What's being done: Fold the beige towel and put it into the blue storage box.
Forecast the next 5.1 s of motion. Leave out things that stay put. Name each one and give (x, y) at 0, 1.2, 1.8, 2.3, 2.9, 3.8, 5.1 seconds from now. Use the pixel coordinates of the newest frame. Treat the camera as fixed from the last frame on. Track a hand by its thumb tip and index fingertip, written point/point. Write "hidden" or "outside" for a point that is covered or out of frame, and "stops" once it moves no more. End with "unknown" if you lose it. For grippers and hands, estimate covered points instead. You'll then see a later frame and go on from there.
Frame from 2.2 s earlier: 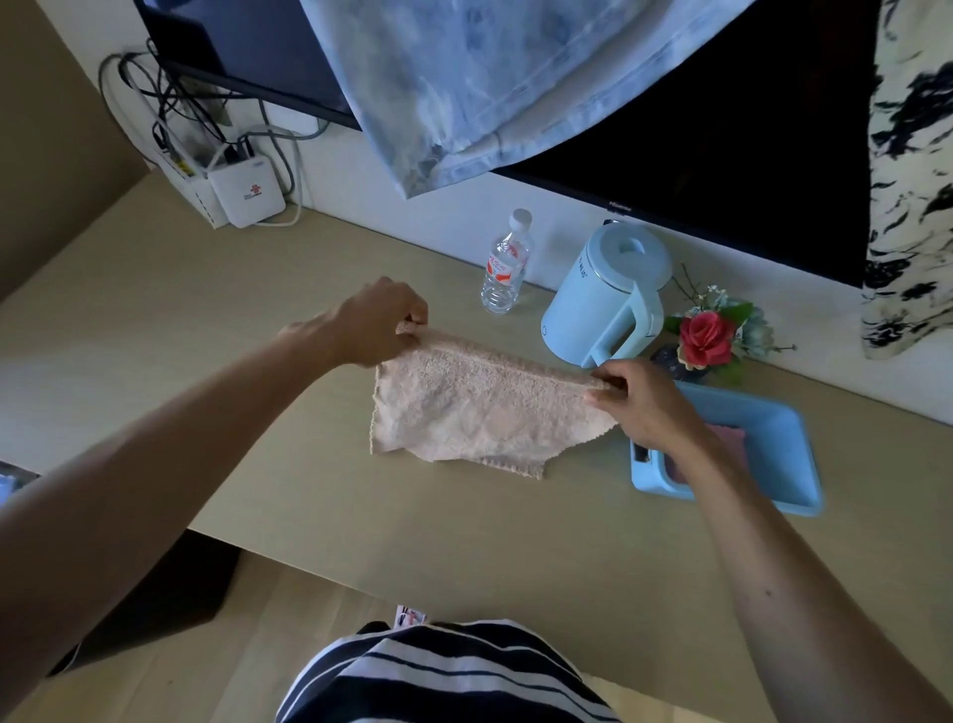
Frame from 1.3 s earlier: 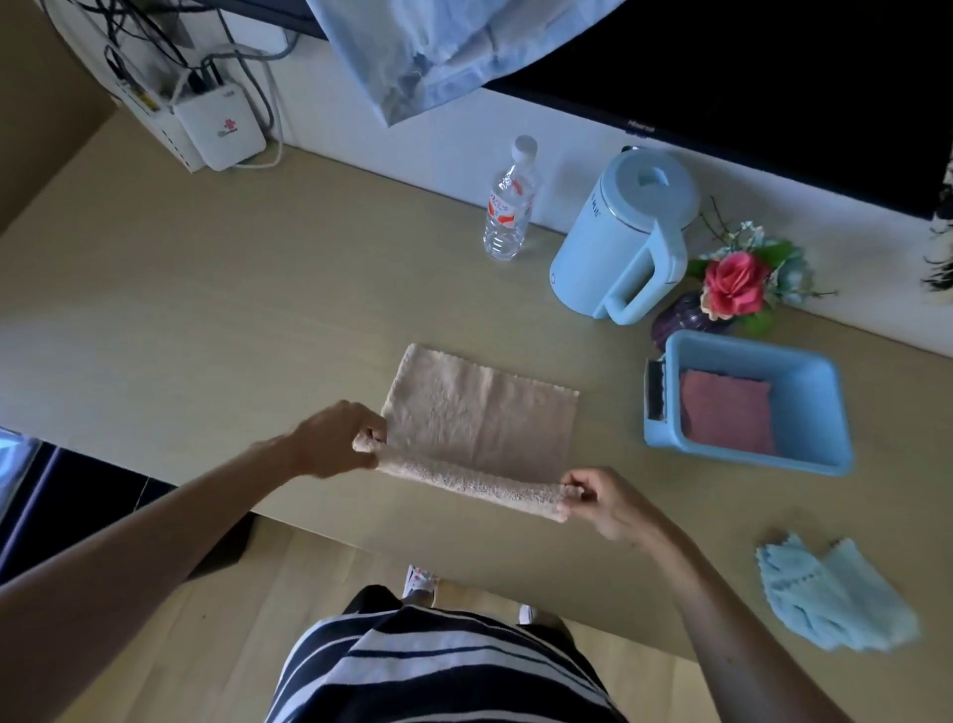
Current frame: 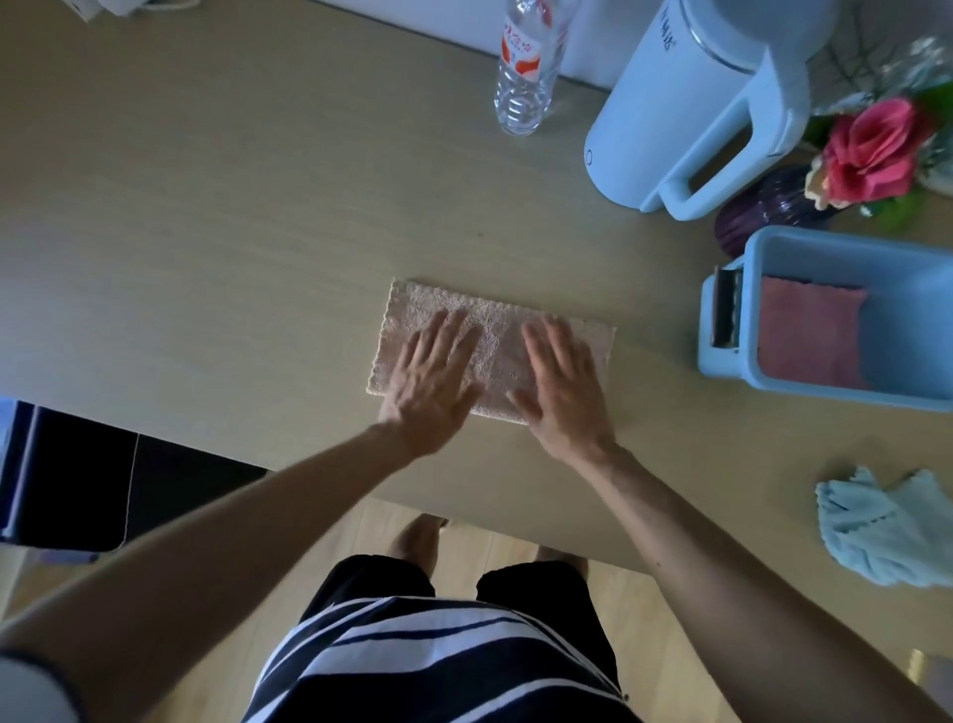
beige towel: (494, 350) (508, 353) (499, 387) (498, 383) (497, 376) (557, 351) (762, 326)
left hand: (478, 380)/(470, 328) (473, 440)/(475, 406) (462, 381)/(450, 389) (439, 377)/(429, 338) (493, 415)/(481, 347) (572, 368)/(556, 349) (818, 355)/(820, 309)
right hand: (512, 388)/(533, 326) (513, 426)/(521, 434) (531, 350)/(553, 374) (535, 338)/(550, 341) (497, 401)/(522, 352) (701, 356)/(800, 289) (897, 339)/(875, 298)

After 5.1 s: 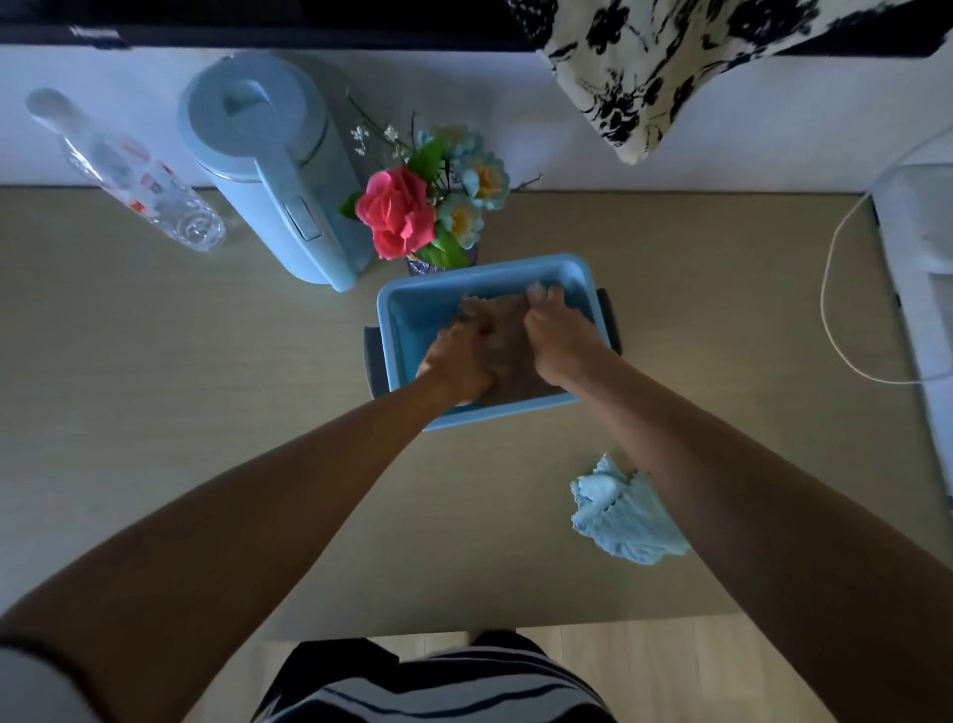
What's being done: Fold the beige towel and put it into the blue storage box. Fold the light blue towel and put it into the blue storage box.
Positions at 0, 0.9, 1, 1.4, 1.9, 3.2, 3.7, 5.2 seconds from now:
light blue towel: (628, 514) (628, 514) (628, 514) (628, 514) (642, 506) outside outside (206, 515)
left hand: (494, 376)/(495, 331) (495, 387)/(494, 322) (503, 387)/(493, 327) (540, 426)/(535, 396) (523, 498)/(524, 475) outside outside (111, 479)/(115, 461)
right hand: (557, 341)/(539, 307) (537, 345)/(520, 316) (538, 347)/(525, 323) (646, 381)/(649, 370) (603, 516)/(603, 482) (107, 324)/(90, 356) (65, 357)/(74, 347) (318, 466)/(319, 473)

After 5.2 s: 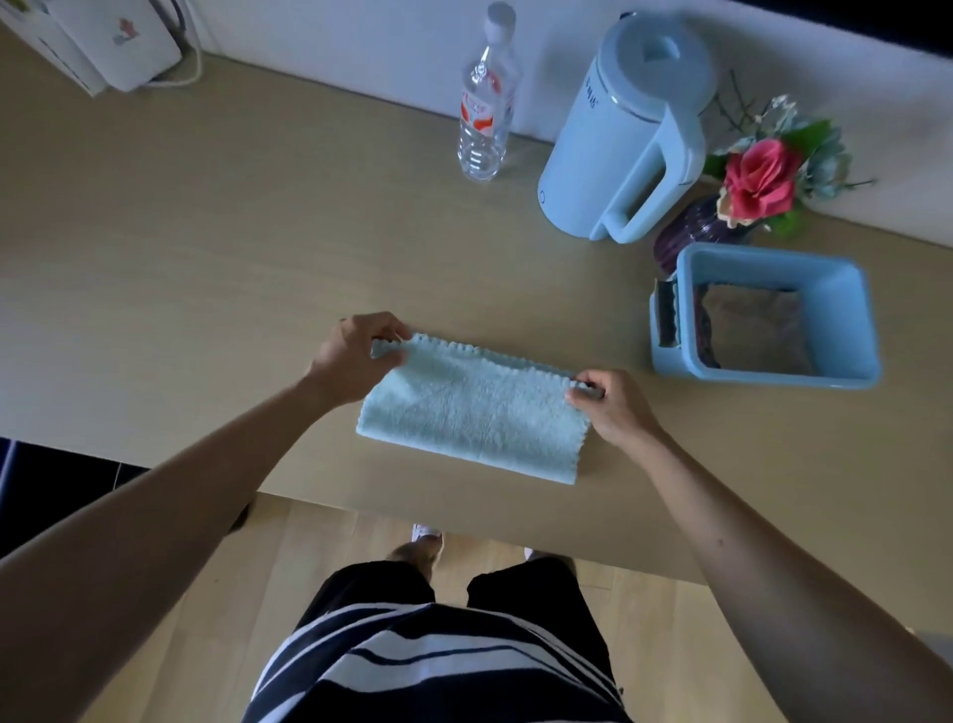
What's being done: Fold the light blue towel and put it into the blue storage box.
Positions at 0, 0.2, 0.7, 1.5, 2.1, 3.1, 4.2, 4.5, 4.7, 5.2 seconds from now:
light blue towel: (476, 408) (476, 408) (480, 402) (489, 377) (482, 374) (481, 387) (474, 386) (487, 390) (488, 396) (691, 291)
left hand: (399, 355)/(403, 340) (405, 347)/(410, 334) (412, 346)/(419, 321) (467, 392)/(486, 331) (434, 515)/(463, 434) (448, 399)/(439, 369) (465, 413)/(449, 350) (473, 388)/(470, 333) (480, 377)/(471, 357) (639, 296)/(622, 257)
right hand: (568, 393)/(570, 399) (569, 389)/(570, 396) (565, 375)/(584, 353) (504, 484)/(538, 427) (502, 453)/(498, 442) (521, 360)/(539, 379) (484, 404)/(516, 361) (507, 407)/(548, 369) (521, 409)/(566, 370) (692, 330)/(738, 298)

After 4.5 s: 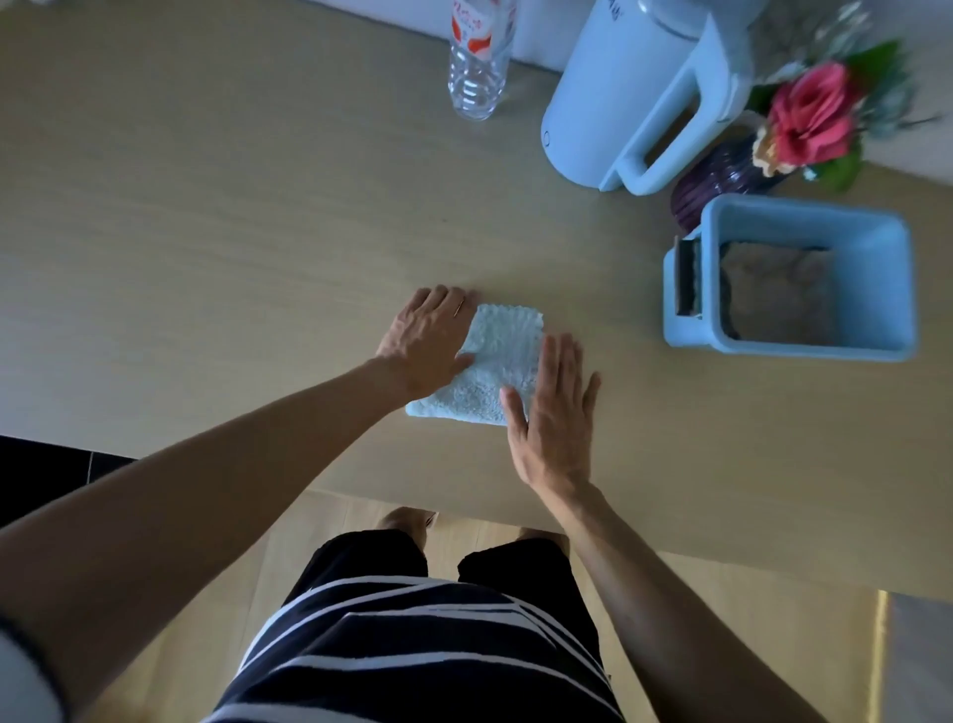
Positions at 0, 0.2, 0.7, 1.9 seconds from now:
light blue towel: (487, 365) (486, 371) (682, 271) (785, 290)
left hand: (470, 359)/(466, 298) (479, 347)/(468, 325) (674, 262)/(653, 212) (771, 331)/(757, 271)
right hand: (509, 381)/(553, 338) (524, 385)/(574, 341) (732, 301)/(781, 259) (848, 310)/(826, 293)

